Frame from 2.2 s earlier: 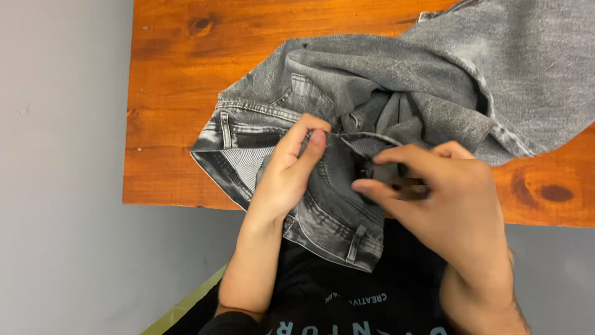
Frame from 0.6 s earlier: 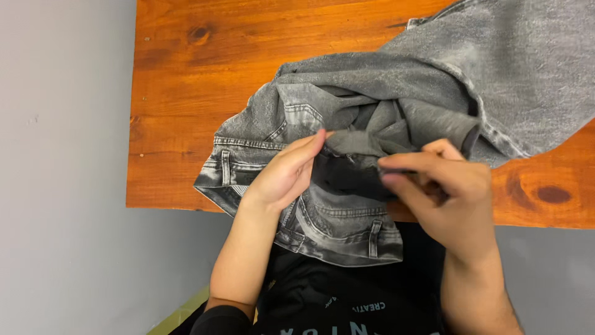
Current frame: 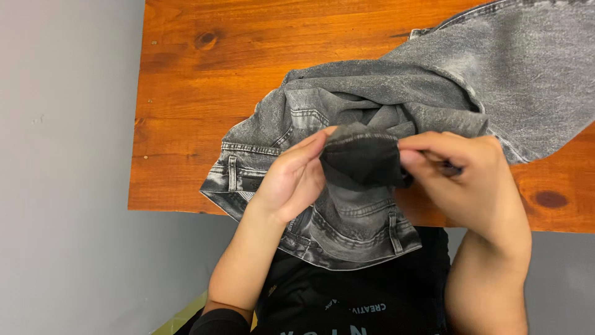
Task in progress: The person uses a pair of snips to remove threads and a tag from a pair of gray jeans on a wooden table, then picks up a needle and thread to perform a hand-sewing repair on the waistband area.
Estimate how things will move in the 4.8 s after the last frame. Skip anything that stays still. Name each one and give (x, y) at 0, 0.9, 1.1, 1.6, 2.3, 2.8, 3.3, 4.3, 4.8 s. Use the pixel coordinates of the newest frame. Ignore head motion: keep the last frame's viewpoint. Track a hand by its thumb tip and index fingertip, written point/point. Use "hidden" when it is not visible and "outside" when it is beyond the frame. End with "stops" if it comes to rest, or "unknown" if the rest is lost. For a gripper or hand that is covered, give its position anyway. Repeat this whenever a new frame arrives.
gray jeans: (395, 114) (393, 113) (402, 113) (428, 113) (444, 110) (444, 110) (441, 109) (428, 109) (426, 110)
blue-handled thread snips: (446, 167) (475, 148) (424, 167) (449, 168) (438, 178) (429, 176) (424, 169) stops
left hand: (323, 141)/(351, 137) (370, 156)/(372, 156) (372, 160)/(373, 155) (400, 154)/(389, 160) (408, 181)/(401, 148) (412, 156)/(394, 159) (405, 151)/(389, 151) (395, 148)/(380, 151) (398, 149)/(381, 154)
right hand: (407, 159)/(400, 159) (417, 140)/(418, 139) (384, 173)/(382, 162) (451, 183)/(438, 164) (419, 188)/(439, 197) (413, 180)/(431, 195) (404, 167)/(424, 190) (400, 166)/(433, 192) (404, 168)/(428, 195)

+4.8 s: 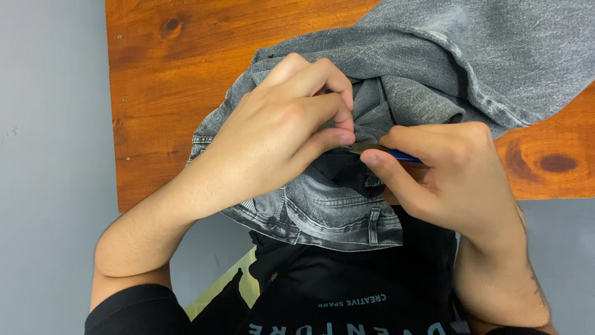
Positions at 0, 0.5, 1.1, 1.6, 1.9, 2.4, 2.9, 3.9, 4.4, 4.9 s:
blue-handled thread snips: (390, 153) (391, 152) (409, 156) (420, 161) (392, 151) (374, 144) (375, 142) (369, 148) (484, 191) outside
left hand: (355, 137)/(338, 143) (354, 138)/(339, 145) (341, 121)/(333, 127) (351, 152)/(342, 156) (339, 141)/(330, 148) (325, 129)/(308, 137) (319, 128)/(306, 134) (300, 134)/(292, 139) (574, 309)/(555, 319) (328, 168)/(329, 130)
right hand: (368, 155)/(399, 181) (370, 154)/(406, 181) (390, 161)/(414, 173) (398, 166)/(421, 181) (368, 159)/(419, 178) (350, 147)/(394, 168) (349, 141)/(392, 171) (352, 154)/(397, 175) unknown

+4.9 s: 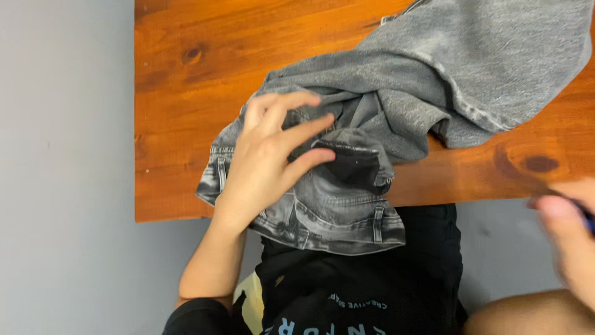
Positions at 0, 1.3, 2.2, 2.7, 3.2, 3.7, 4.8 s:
blue-handled thread snips: (578, 212) (374, 141) (372, 142) (368, 144) (366, 150) (363, 149) (355, 139)
left hand: (333, 158)/(333, 126) (326, 129)/(319, 135) (328, 125)/(320, 130) (329, 124)/(319, 128) (329, 132)/(322, 136) (326, 138)/(314, 145) (305, 110)/(292, 121)
right hand: (551, 204)/(532, 203) (363, 148)/(407, 166) (358, 151)/(409, 164) (353, 149)/(404, 165) (352, 155)/(403, 168) (348, 157)/(402, 167) (343, 146)/(388, 159)

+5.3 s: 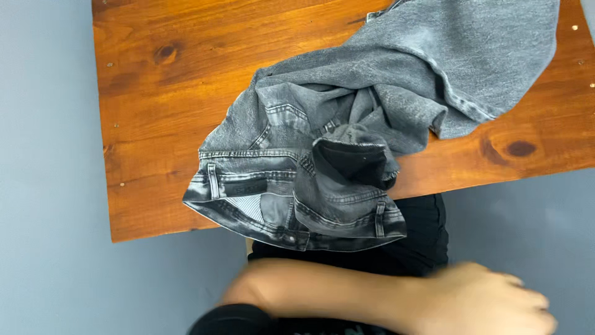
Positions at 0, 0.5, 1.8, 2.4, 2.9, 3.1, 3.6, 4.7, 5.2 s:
gray jeans: (374, 95) (374, 95) (377, 95) (381, 94) (399, 77) (402, 80) (376, 98) (379, 98) (387, 100)
blue-handled thread snips: (480, 180) (575, 217) (414, 170) (397, 169) (378, 157) (381, 161) hidden (414, 157) (414, 153)
left hand: outside (393, 149)/(342, 109) (362, 154)/(373, 144) (347, 138)/(336, 128) (354, 121)/(334, 127) (355, 127)/(342, 128) (546, 318)/(553, 315) (348, 154)/(355, 157) (508, 247)/(554, 253)

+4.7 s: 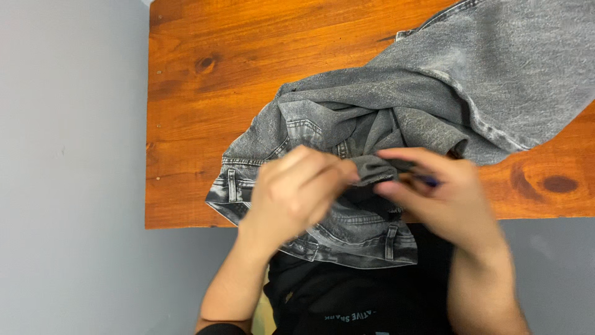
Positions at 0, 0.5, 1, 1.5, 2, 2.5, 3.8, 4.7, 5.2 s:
gray jeans: (389, 117) (395, 120) (396, 109) (390, 113) (381, 118) (376, 119) (379, 119) (385, 115) (383, 112)
blue-handled thread snips: (420, 179) (419, 175) (417, 171) (398, 207) (392, 185) (387, 165) (402, 180) (418, 187) (400, 202)
left hand: (341, 172)/(349, 176) (515, 286)/(563, 301) (337, 181)/(339, 183) (323, 181)/(325, 184) (317, 190)/(315, 193) (330, 184)/(334, 181) (323, 151)/(335, 157) (354, 174)/(356, 171) (311, 154)/(318, 159)
right hand: (380, 194)/(379, 161) outside/(578, 230) (383, 170)/(381, 179) (353, 209)/(360, 200) (337, 196)/(345, 193) (346, 176)/(356, 182) (363, 185)/(376, 173) (386, 171)/(407, 171) (367, 180)/(387, 182)

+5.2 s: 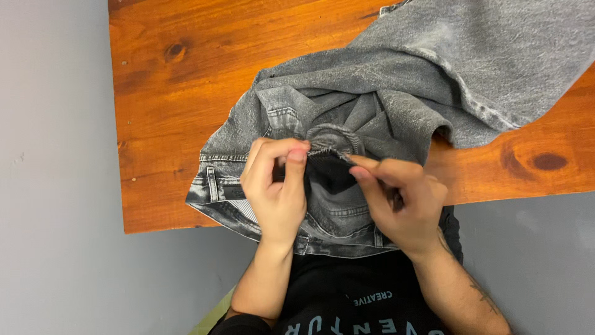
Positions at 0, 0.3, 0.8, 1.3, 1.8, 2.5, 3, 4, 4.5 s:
gray jeans: (374, 101) (377, 106) (375, 108) (368, 107) (374, 106) (359, 104) (366, 102) stops
blue-handled thread snips: (394, 197) (394, 175) (403, 178) (412, 180) (449, 144) (441, 150) (430, 144) stops
left hand: (298, 150)/(305, 155) (360, 202)/(343, 161) (365, 190)/(330, 166) (341, 170)/(339, 168) (361, 148)/(361, 147) (378, 146)/(377, 144) (382, 148)/(379, 145) stops
right hand: (358, 175)/(380, 176) (348, 179)/(347, 166) (363, 177)/(358, 173) (369, 164)/(370, 165) (417, 134)/(412, 135) (414, 136)/(425, 157) (400, 127)/(426, 161) (398, 131)/(429, 162) (402, 132)/(425, 161)

